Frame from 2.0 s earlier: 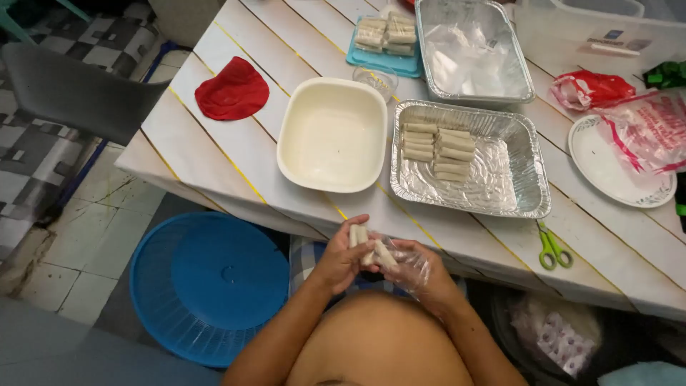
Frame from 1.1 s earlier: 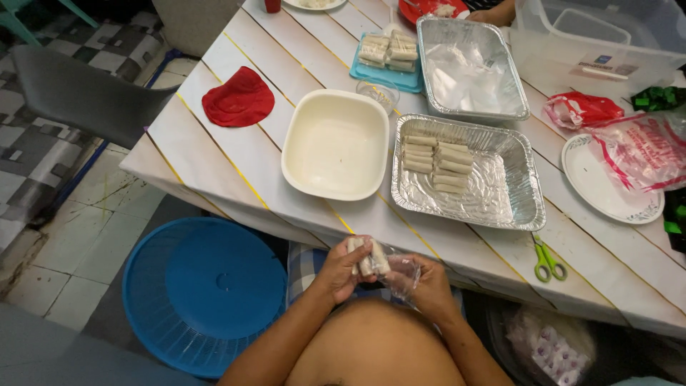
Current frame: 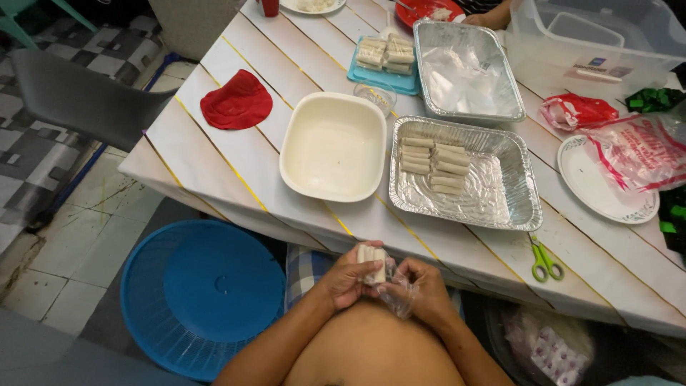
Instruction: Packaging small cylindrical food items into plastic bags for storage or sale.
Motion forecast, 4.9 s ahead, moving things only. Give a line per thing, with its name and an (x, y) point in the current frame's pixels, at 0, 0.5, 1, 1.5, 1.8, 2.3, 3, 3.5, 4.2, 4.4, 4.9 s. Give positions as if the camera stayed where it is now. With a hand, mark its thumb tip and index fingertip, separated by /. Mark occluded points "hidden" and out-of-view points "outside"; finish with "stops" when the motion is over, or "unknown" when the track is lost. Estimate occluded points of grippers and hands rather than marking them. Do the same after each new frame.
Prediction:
clear plastic bag of small white rolls: (376, 267) (372, 265) (373, 262) (375, 260) (375, 260) (355, 248) (345, 230) (357, 246) (361, 238) (360, 237) (368, 240)
left hand: (381, 264)/(380, 245) (374, 255)/(373, 242) (376, 265)/(374, 239) (373, 257)/(376, 238) (371, 256)/(377, 235) (353, 243)/(356, 227) (329, 221)/(341, 203) (338, 237)/(351, 220) (333, 229)/(349, 210) (333, 226)/(350, 210) (346, 230)/(361, 221)
right hand: (380, 288)/(401, 285) (395, 266)/(407, 269) (397, 265)/(409, 268) (395, 259)/(403, 252) (383, 273)/(390, 260) (424, 252)/(427, 202) (436, 253)/(423, 223) (399, 256)/(442, 197) (405, 256)/(422, 241) (417, 253)/(416, 252) (413, 238)/(408, 244)

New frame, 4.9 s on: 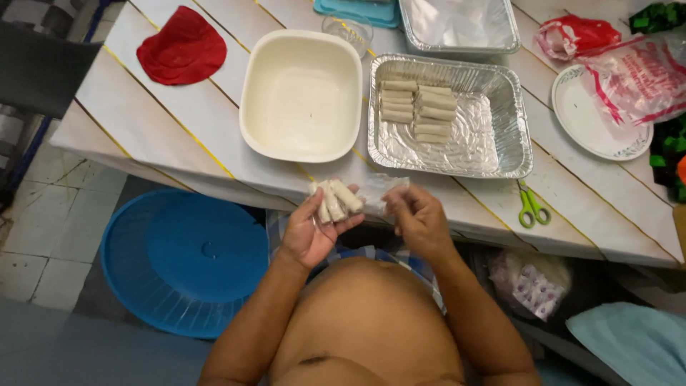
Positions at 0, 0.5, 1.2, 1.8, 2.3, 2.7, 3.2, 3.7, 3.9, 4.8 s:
clear plastic bag of small white rolls: (344, 199) (350, 205) (351, 206) (357, 216) (354, 211) (357, 212) (353, 214) (357, 212) (357, 212) (355, 204)
left hand: (319, 190)/(337, 179) (333, 191)/(344, 183) (332, 192)/(346, 190) (338, 201)/(357, 201) (340, 199)/(350, 195) (343, 201)/(355, 199) (342, 200)/(353, 198) (334, 195)/(361, 190) (330, 191)/(363, 189) (351, 213)/(356, 193)
right hand: (391, 195)/(387, 201) (367, 230)/(368, 208) (381, 213)/(377, 211) (377, 225)/(370, 221) (381, 227)/(377, 226) (383, 222)/(375, 228) (369, 248)/(374, 232) (373, 228)/(375, 224) (372, 227)/(372, 224) (377, 224)/(407, 178)

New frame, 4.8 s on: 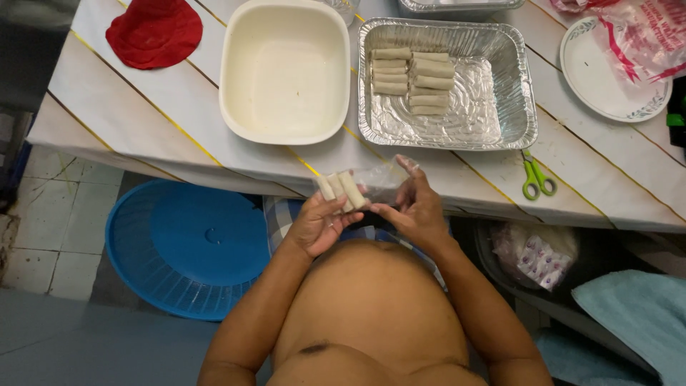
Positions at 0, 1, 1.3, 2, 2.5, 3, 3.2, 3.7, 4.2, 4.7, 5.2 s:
clear plastic bag of small white rolls: (349, 189) (347, 190) (324, 174) (315, 176) (312, 169) (311, 175) (314, 176) (329, 180) (335, 187) (350, 197) (354, 201)
left hand: (346, 198)/(350, 176) (346, 195)/(352, 181) (319, 179)/(331, 157) (266, 174)/(320, 144) (308, 180)/(324, 151) (331, 167)/(328, 160) (321, 164)/(321, 161) (285, 158)/(326, 140) (297, 163)/(335, 151) (314, 169)/(353, 165) (316, 176)/(354, 173)
right hand: (373, 208)/(402, 157) (366, 197)/(366, 155) (352, 172)/(350, 113) (360, 147)/(353, 103) (361, 160)/(353, 118) (333, 191)/(321, 164) (357, 184)/(353, 143) (399, 185)/(404, 188) (373, 225)/(372, 197) (368, 219)/(359, 214) (372, 225)/(369, 218)

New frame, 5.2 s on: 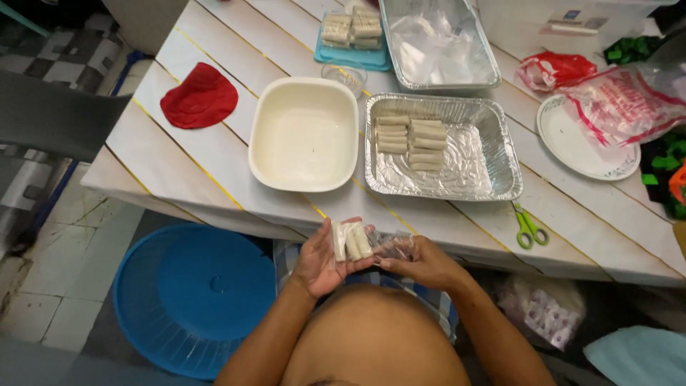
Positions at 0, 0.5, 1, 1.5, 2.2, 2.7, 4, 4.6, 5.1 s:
clear plastic bag of small white rolls: (359, 242) (352, 243) (351, 243) (354, 246) (350, 244) (347, 248) (342, 243) (341, 240) (342, 234)
left hand: (326, 219)/(360, 218) (322, 219)/(354, 214) (326, 223)/(350, 218) (332, 227)/(356, 223) (325, 226)/(349, 214) (322, 230)/(352, 226) (350, 245)/(352, 234) (355, 253)/(346, 236) (319, 220)/(340, 212)
right hand: (375, 264)/(373, 259) (367, 273)/(375, 277) (371, 272)/(376, 274) (377, 277)/(366, 263) (373, 276)/(363, 261) (367, 276)/(355, 261) (386, 270)/(381, 231) (391, 261)/(388, 223) (397, 253)/(395, 214)

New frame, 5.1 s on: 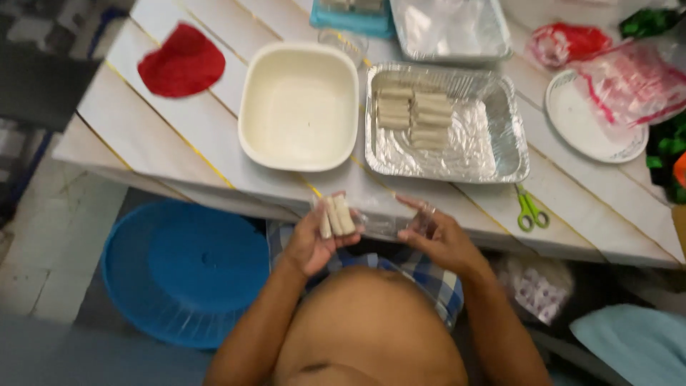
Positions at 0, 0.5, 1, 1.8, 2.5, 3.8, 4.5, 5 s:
clear plastic bag of small white rolls: (344, 217) (336, 212) (346, 205) (353, 195) (346, 192) (352, 196) stops
left hand: (320, 201)/(341, 193) (334, 213)/(334, 190) (355, 213)/(346, 189) (351, 201)/(338, 172) (379, 225)/(380, 215) (352, 196)/(349, 198) (356, 212)/(355, 205) (355, 198)/(351, 197)
right hand: (402, 238)/(401, 197) (394, 234)/(396, 191) (449, 207)/(421, 194) (408, 237)/(418, 203) (386, 244)/(383, 207) (369, 214)/(369, 210) (369, 209)/(370, 211) (361, 223)/(366, 218)

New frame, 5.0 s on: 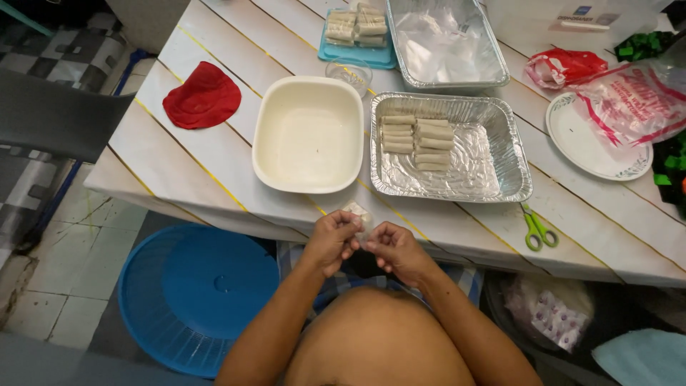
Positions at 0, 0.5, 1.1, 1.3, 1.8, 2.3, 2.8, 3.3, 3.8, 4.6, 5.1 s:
left hand: (361, 222)/(356, 220) (371, 233)/(362, 225) (361, 228)/(357, 228) (363, 225)/(359, 228) (342, 220)/(346, 211) (372, 241)/(366, 233) (368, 239)/(368, 234) (361, 244)/(360, 236) (355, 236)/(355, 230) (370, 229)/(366, 233) (375, 230)/(372, 229)
right hand: (367, 245)/(371, 240) (379, 225)/(380, 230) (378, 225)/(381, 230) (371, 231)/(376, 234) (386, 221)/(386, 227) (384, 230)/(383, 238) (370, 243)/(376, 227) (379, 239)/(377, 237) (371, 243)/(376, 240) (382, 230)/(394, 218) (371, 246)/(369, 239)

